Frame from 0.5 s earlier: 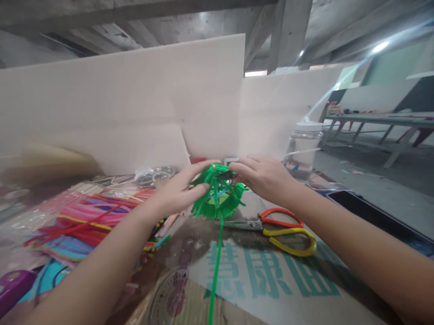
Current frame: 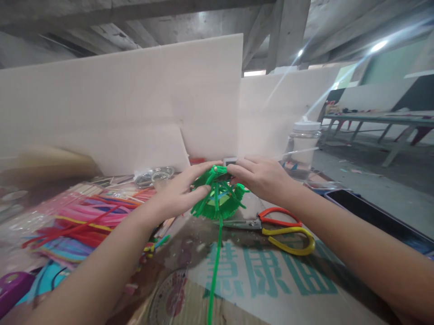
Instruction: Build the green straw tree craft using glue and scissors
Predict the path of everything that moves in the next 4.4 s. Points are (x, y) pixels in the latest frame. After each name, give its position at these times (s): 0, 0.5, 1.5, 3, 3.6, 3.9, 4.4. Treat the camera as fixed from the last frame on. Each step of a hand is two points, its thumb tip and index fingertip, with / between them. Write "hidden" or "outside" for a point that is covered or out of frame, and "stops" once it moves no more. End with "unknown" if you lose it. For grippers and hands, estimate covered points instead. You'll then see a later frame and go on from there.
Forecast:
green pipe-cleaner tree craft: (218, 192) (217, 192) (218, 192) (206, 189) stops
dark blue glue gun: (232, 172) (235, 168) hidden (247, 174) (244, 173) stops
long green pipe cleaner: (216, 269) (216, 269) (216, 269) (216, 269) (216, 269) (216, 269) (231, 275)
left hand: (210, 188)/(221, 164) (209, 187)/(219, 163) (209, 187)/(221, 164) (197, 166)/(201, 159) (201, 170)/(200, 157) (199, 171)/(202, 158) (198, 171)/(204, 157)
right hand: (230, 178)/(231, 174) (235, 170)/(232, 166) (230, 178)/(232, 175) (244, 166)/(244, 168) (252, 187)/(252, 189) (234, 227)/(222, 227) (227, 248)/(224, 247)

